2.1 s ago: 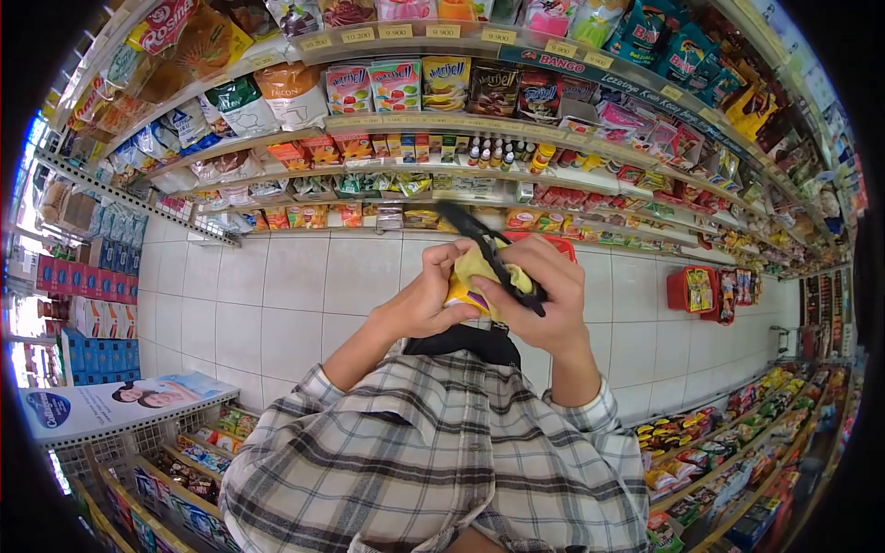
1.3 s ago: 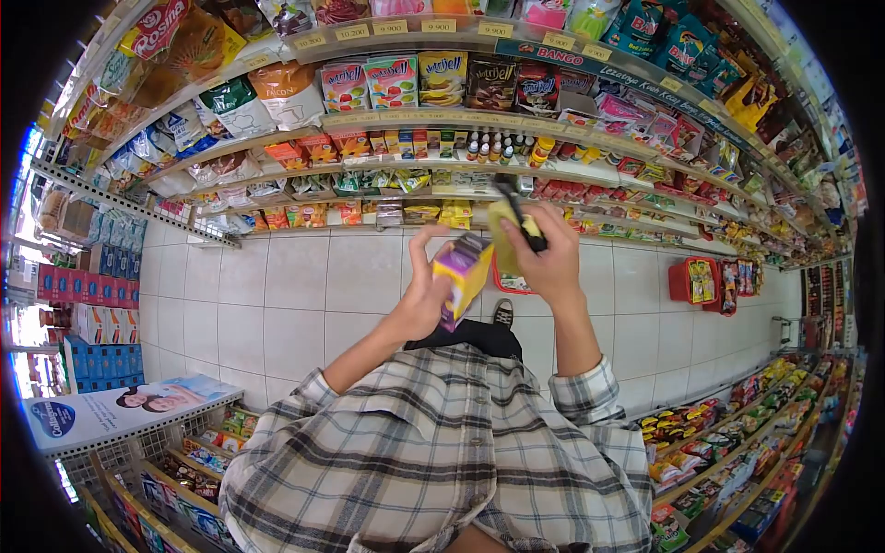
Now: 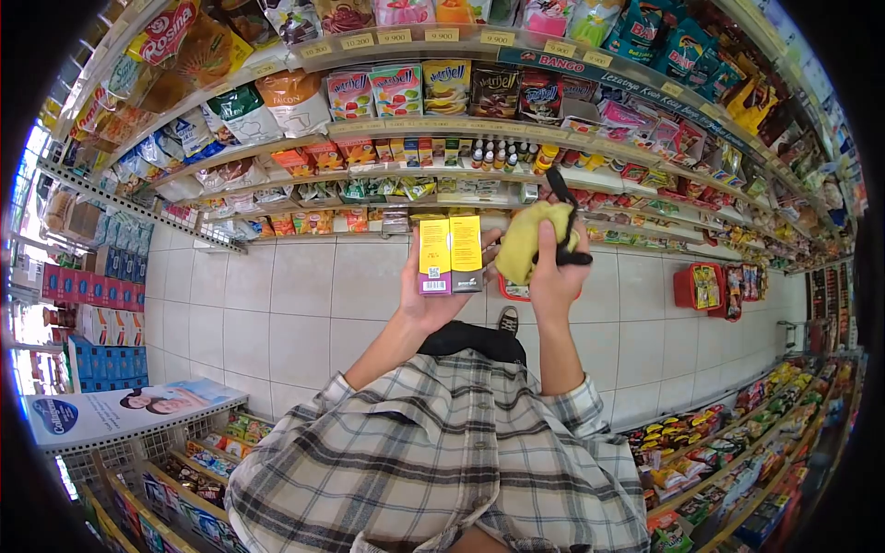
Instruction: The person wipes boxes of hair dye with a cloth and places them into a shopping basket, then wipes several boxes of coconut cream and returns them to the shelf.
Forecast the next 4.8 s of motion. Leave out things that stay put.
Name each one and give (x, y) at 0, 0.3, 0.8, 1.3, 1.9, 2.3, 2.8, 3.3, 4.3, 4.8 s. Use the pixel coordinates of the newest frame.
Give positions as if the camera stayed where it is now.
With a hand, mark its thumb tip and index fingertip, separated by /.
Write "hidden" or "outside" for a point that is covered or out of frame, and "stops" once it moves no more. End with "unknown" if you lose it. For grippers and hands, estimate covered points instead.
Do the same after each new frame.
yellow and gray cloth: (534, 238) (495, 234) (485, 268) (507, 234) (448, 280) (473, 287) (482, 290) (500, 332) (473, 270) (496, 286)
yellow and purple dye box: (434, 256) (441, 264) (432, 250) (462, 276) (453, 260) (447, 250) (461, 246) (501, 263) (470, 218) (502, 231)
yellow and black dye box: (466, 253) (467, 258) (458, 247) (476, 263) (468, 252) (463, 246) (479, 236) (466, 270) (442, 238) (470, 247)
left hand: (422, 227)/(476, 218) (416, 242)/(457, 231) (409, 226)/(454, 216) (427, 233)/(473, 245) (413, 251)/(469, 265) (427, 228)/(462, 236) (446, 219)/(460, 211) (432, 272)/(499, 221) (423, 220)/(459, 218) (444, 221)/(484, 221)
right hand: (542, 224)/(543, 219) (468, 250)/(487, 224) (464, 288)/(477, 259) (485, 248)/(509, 220) (453, 308)/(450, 279) (460, 308)/(466, 285) (466, 281)/(499, 237) (531, 274)/(473, 262) (471, 263)/(479, 264) (495, 249)/(498, 236)

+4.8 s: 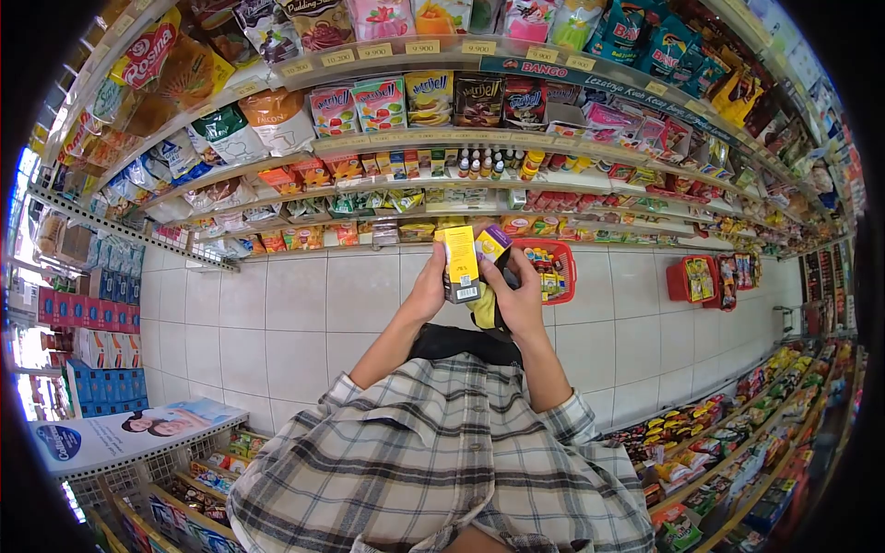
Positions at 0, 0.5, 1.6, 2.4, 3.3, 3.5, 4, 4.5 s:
yellow and gray cloth: (488, 300) (478, 320) (495, 269) (483, 299) (461, 211) (447, 200) (441, 190) (452, 202)
yellow and purple dye box: (491, 245) (467, 281) (476, 304) (433, 284) (439, 183) (429, 176) (426, 166) hidden
yellow and black dye box: (460, 263) (446, 311) (452, 307) (408, 280) (368, 300) (359, 338) (374, 377) (371, 367)
left hand: (433, 239)/(473, 235) (423, 274)/(460, 272) (436, 263)/(473, 267) (409, 235)/(438, 250) (347, 282)/(370, 281) (338, 327)/(356, 324) (352, 369)/(368, 365) (349, 360)/(365, 356)
right hand: (485, 263)/(488, 250) (467, 285)/(483, 278) (495, 248)/(506, 252) (460, 281)/(470, 258) (441, 191)/(448, 173) (427, 182)/(432, 164) (426, 172)/(426, 156) (430, 179)/(445, 163)

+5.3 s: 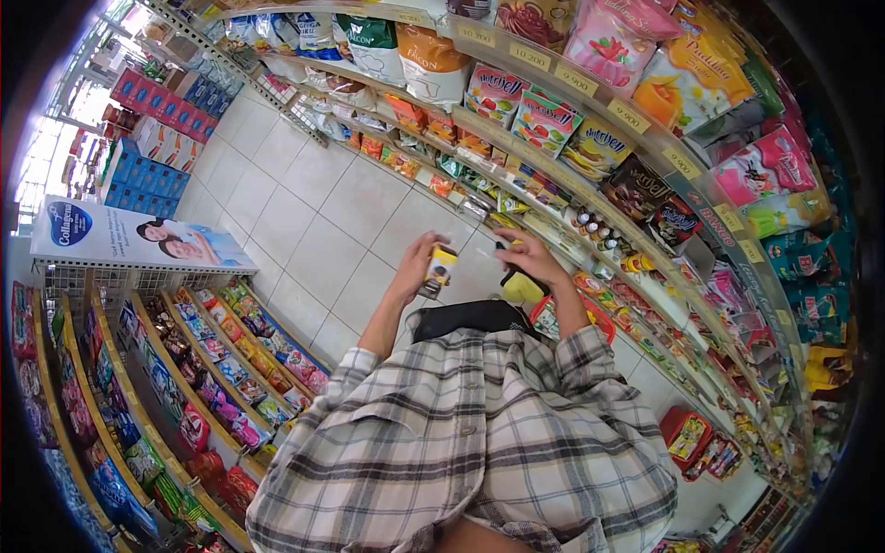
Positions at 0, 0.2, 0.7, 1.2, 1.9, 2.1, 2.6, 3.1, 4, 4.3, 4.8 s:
yellow and gray cloth: (520, 283) (511, 299) (567, 261) (572, 242) (547, 315) (547, 389) (484, 482) (547, 388) (535, 381) stops
yellow and black dye box: (438, 271) (461, 278) (580, 229) (576, 211) hidden hidden hidden hidden hidden hidden hidden
white and green coconut cream carton: hidden hidden hidden hidden hidden hidden (542, 315) (542, 315) (548, 320) (559, 329) (557, 325)
left hand: (433, 234)/(449, 244) (471, 238)/(479, 243) (418, 281)/(421, 287) (383, 379)/(383, 391) (381, 376)/(380, 383) (379, 353)/(378, 359) (476, 305)/(468, 304) (534, 352)/(534, 341) (552, 329)/(550, 313) (557, 337)/(563, 322) (564, 334)/(556, 316)
right hand: (498, 254)/(495, 236) (482, 279)/(477, 257) (579, 230)/(592, 218) (574, 215)/(583, 208) (560, 283)/(564, 290) (550, 372)/(548, 371) (490, 470)/(493, 471) (551, 398)/(555, 397) (532, 380)/(535, 377) stops

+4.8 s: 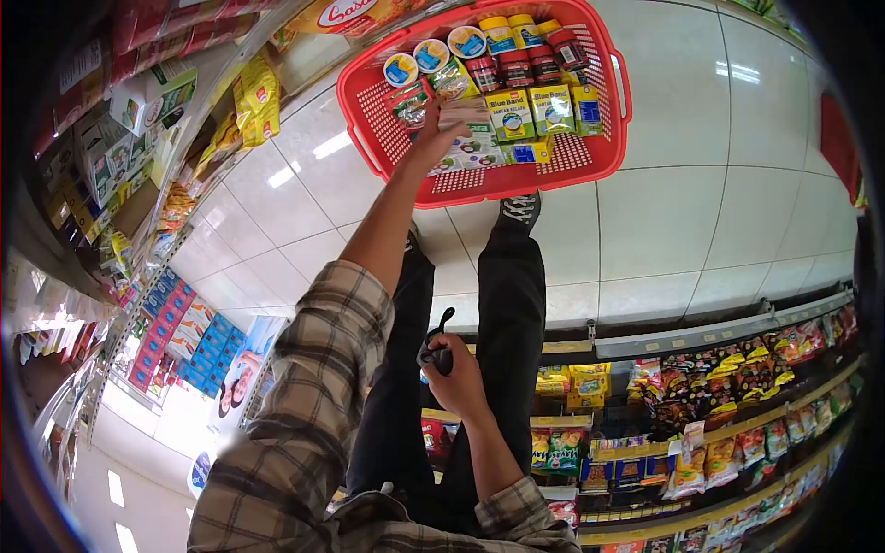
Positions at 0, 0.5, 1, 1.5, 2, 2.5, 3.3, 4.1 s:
yellow and gray cloth: (438, 358) (433, 376) outside outside outside outside outside outside
white and green coconut cream carton: (462, 116) (448, 184) outside outside outside outside outside outside
white and green coconut cream carton: (466, 105) (455, 150) outside outside outside outside outside outside
left hand: (477, 131)/(442, 101) (438, 193)/(431, 141) outside outside outside outside outside outside
right hand: (427, 364)/(435, 346) (442, 361)/(446, 342) outside/(332, 551) outside outside outside outside outside

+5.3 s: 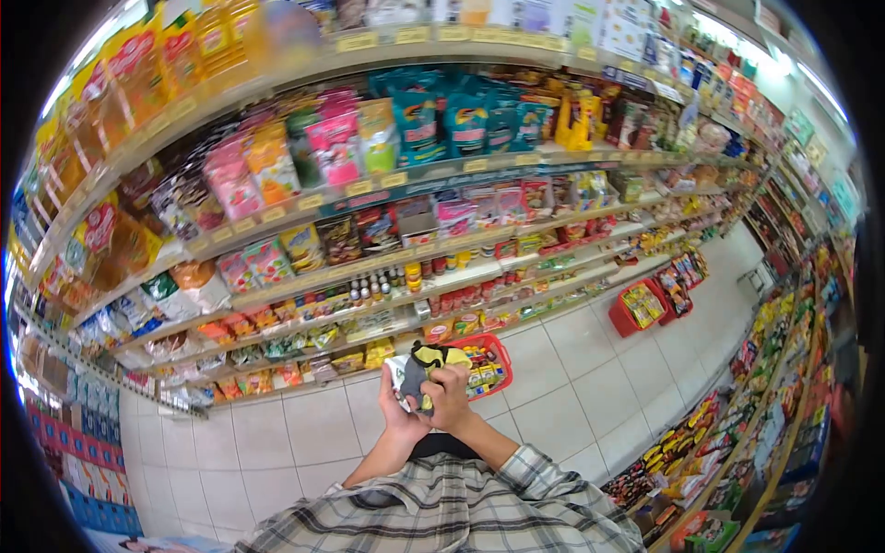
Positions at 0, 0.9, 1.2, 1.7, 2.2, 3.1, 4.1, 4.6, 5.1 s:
yellow and gray cloth: (429, 373) (583, 375) (578, 392) (538, 375) (546, 383) (532, 383) (542, 370) stops
white and green coconut cream carton: (400, 376) (512, 380) (559, 439) (558, 434) (550, 428) (516, 421) (503, 399) (495, 399) (492, 382)
white and green coconut cream carton: hidden (530, 363) (542, 381) (560, 409) (548, 406) (533, 398) (526, 389) (521, 389) (515, 388)
left hand: (380, 367)/(416, 361) (491, 374)/(513, 349) (564, 426)/(521, 377) (569, 435)/(509, 390) (566, 431)/(498, 383) (488, 416)/(512, 395) (494, 405)/(500, 393) (502, 403)/(486, 386) (483, 397)/(499, 377)
right hand: (409, 401)/(420, 384) (578, 372)/(586, 367) (579, 406)/(575, 392) (530, 378)/(525, 369) (542, 390)/(539, 379) (547, 383)/(526, 375) (550, 338)/(538, 348) (518, 410)/(518, 392) (531, 420)/(537, 413)

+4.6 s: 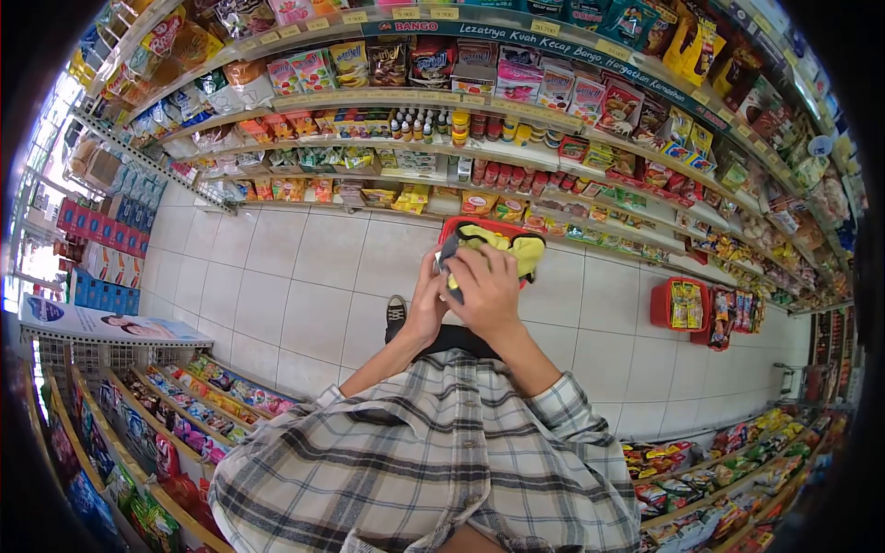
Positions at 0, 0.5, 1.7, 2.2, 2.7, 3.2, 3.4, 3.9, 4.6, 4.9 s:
yellow and gray cloth: (491, 256) (500, 262) (507, 294) (506, 317) (530, 272) (477, 270) (490, 265) (507, 256) (451, 267) (510, 301)
white and green coconut cream carton: (441, 264) (441, 239) (448, 258) (442, 281) (433, 278) (446, 284) (448, 278) (443, 271) (410, 252) (394, 251)
white and green coconut cream carton: (475, 270) (462, 261) (483, 285) (490, 282) (482, 276) (473, 281) (474, 273) (485, 267) (440, 235) (439, 240)
left hand: (442, 271)/(442, 246) (418, 248)/(456, 241) (445, 250)/(448, 243) (415, 253)/(467, 258) (406, 257)/(458, 250) (414, 254)/(470, 253) (420, 254)/(472, 249) (415, 247)/(469, 240) (383, 237)/(436, 225) (362, 232)/(417, 218)
right hand: (446, 284)/(452, 260) (458, 307)/(459, 299) (479, 287)/(494, 258) (510, 270)/(496, 266) (523, 255)/(529, 250) (452, 296)/(474, 252) (463, 288)/(480, 260) (513, 250)/(512, 244) (408, 332)/(425, 324) (486, 288)/(493, 256)

